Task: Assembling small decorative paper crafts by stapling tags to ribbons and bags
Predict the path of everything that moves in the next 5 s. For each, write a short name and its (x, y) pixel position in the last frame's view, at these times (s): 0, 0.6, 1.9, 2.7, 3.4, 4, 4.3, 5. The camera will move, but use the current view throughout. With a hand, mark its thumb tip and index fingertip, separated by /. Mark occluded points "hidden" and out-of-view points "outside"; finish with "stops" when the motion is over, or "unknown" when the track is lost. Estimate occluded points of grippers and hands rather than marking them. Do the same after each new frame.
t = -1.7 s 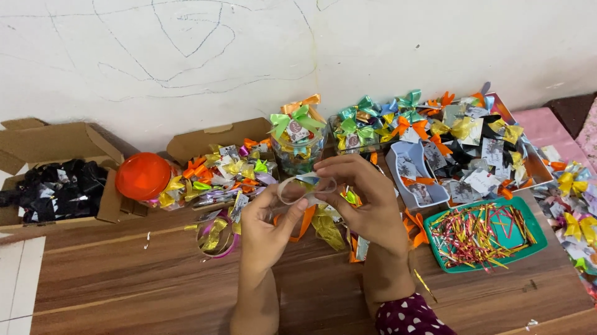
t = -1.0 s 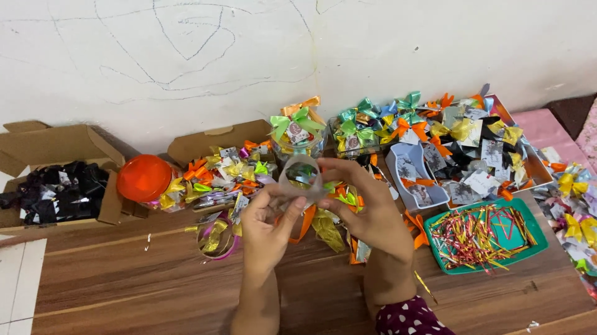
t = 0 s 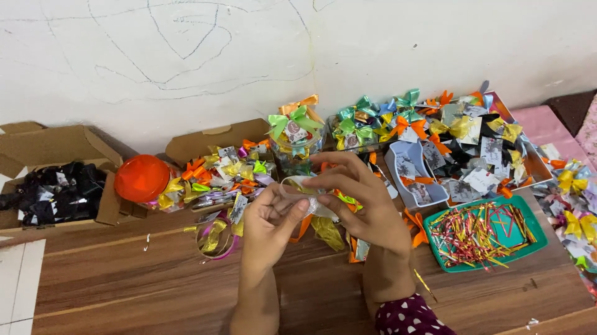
silver ribbon: (306, 195) (301, 199) (310, 211) (306, 215) (305, 201) (304, 218) (302, 213) (316, 212)
left hand: (306, 203)/(301, 195) (306, 205)/(297, 200) (328, 224)/(317, 207) (320, 219)/(316, 208) (307, 208)/(306, 196) (323, 232)/(314, 211) (322, 215)/(314, 208) (327, 230)/(316, 212)
right hand: (319, 191)/(302, 185) (320, 198)/(310, 203) (327, 197)/(321, 205) (323, 201)/(320, 207) (318, 194)/(313, 198) (334, 199)/(319, 210) (321, 199)/(317, 199) (357, 184)/(345, 176)

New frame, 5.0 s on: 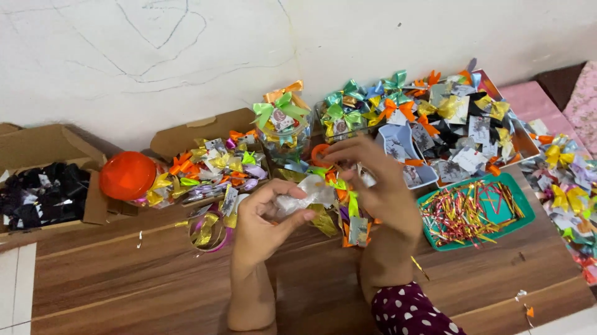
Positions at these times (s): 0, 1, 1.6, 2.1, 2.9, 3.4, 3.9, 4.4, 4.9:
gold twist tie: hidden hidden hidden (351, 156) (326, 197) (323, 181) hidden hidden hidden
left hand: (315, 214)/(303, 197) (319, 215)/(306, 194) (312, 216)/(299, 196) (317, 206)/(302, 188) (324, 214)/(315, 200) (319, 204)/(309, 192) (318, 211)/(309, 196) (325, 208)/(318, 193) (317, 198)/(311, 189)
right hand: (343, 166)/(330, 159) (485, 183)/(493, 183) (516, 165)/(512, 166) (363, 147)/(356, 145) (344, 168)/(337, 171) (349, 157)/(345, 154) (339, 169)/(312, 186) (325, 180)/(314, 174) (315, 186)/(299, 176)

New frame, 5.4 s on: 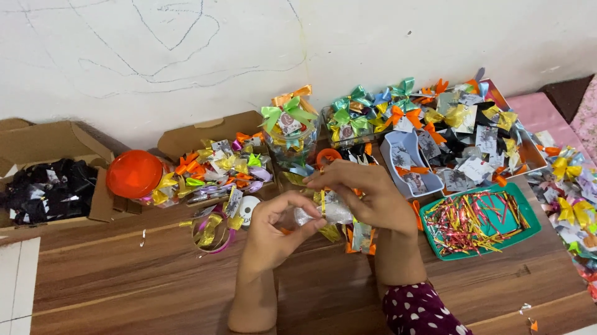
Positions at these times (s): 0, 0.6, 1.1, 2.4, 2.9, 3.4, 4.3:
silver ribbon: (322, 210) (282, 193) (283, 190) (293, 200) (286, 200) (287, 210) (288, 205)
gold twist tie: (323, 202) (279, 186) (278, 185) (300, 195) (301, 221) (311, 207) (293, 195)
left hand: (325, 223)/(318, 214) (285, 192)/(275, 181) (281, 191)/(277, 182) (298, 201)/(292, 186) (296, 198)/(293, 191) (309, 207)/(305, 199) (295, 200)/(289, 197)
right hand: (329, 183)/(308, 187) (289, 193)/(285, 180) (292, 189)/(298, 155) (303, 195)/(296, 188) (299, 208)/(293, 216) (306, 191)/(305, 199) (302, 211)/(299, 189)

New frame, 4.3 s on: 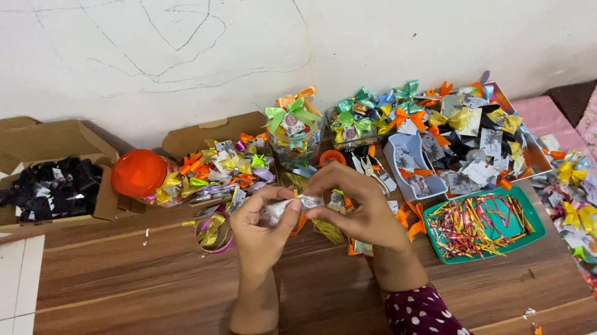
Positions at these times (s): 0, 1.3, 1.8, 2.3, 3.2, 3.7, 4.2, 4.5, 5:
silver ribbon: (292, 206) (298, 213) (305, 222) (326, 230) (295, 196) (300, 197) stops
gold twist tie: (297, 195) (317, 203) (311, 195) (325, 215) (295, 197) (307, 197) (305, 198) (305, 201) (305, 193)
left hand: (299, 200)/(293, 197) (314, 215)/(312, 206) (322, 217)/(318, 212) (313, 218)/(324, 224) (290, 195)/(292, 191) (308, 207)/(302, 189) (301, 200)/(296, 190) (302, 197)/(296, 190) (303, 200)/(297, 184)
right hand: (306, 211)/(303, 190) (314, 204)/(312, 202) (313, 199)/(313, 198) (318, 206)/(328, 210) (335, 196)/(311, 162) (312, 193)/(313, 179) (319, 195)/(303, 203) (306, 202)/(305, 201) (313, 196)/(313, 169)

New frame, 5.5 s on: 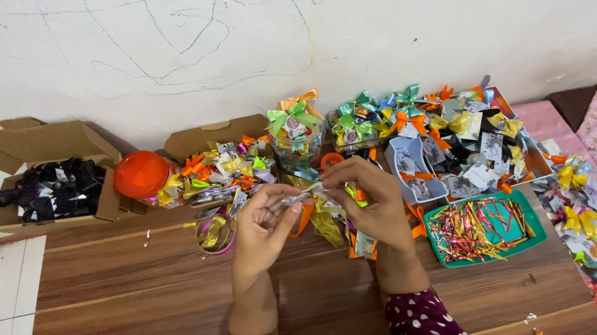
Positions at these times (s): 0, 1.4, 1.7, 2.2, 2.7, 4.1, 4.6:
left hand: (299, 206)/(299, 190) (296, 207)/(301, 178) (297, 208)/(304, 184) (303, 204)/(308, 185) (311, 209)/(307, 188) (302, 202)/(291, 178) (297, 206)/(295, 187)

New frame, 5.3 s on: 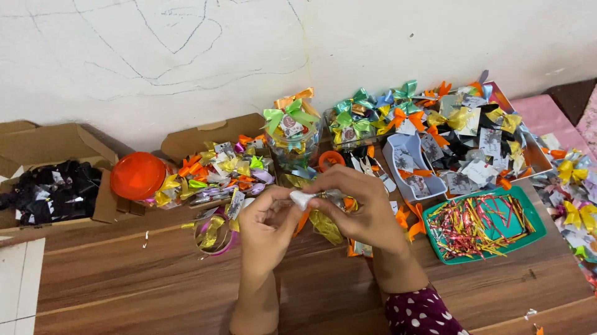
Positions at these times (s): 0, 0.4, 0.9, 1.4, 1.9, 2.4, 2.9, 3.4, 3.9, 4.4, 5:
silver ribbon: (305, 198) (303, 195) (313, 201) (301, 196) (299, 206) (302, 203) (309, 210) (305, 211) (316, 218) (308, 208) (304, 213)
gold twist tie: hidden hidden hidden (305, 188) hidden hidden hidden hidden (320, 207) (313, 200) hidden
left hand: (305, 202)/(302, 193) (315, 205)/(309, 206) (316, 207)/(312, 193) (302, 204)/(300, 194) (309, 208)/(309, 202) (314, 206)/(309, 201) (315, 217)/(313, 216) (318, 216)/(312, 201) (314, 216)/(315, 212) (312, 210)/(316, 192) (313, 211)/(317, 202)
right hand: (307, 200)/(302, 193) (310, 193)/(307, 192) (319, 190)/(309, 175) (323, 200)/(311, 203) (308, 197)/(308, 200) (311, 194)/(310, 192) (318, 197)/(317, 194) (315, 197)/(315, 194) (319, 198)/(315, 181) (320, 204)/(319, 171) (315, 202)/(311, 193)

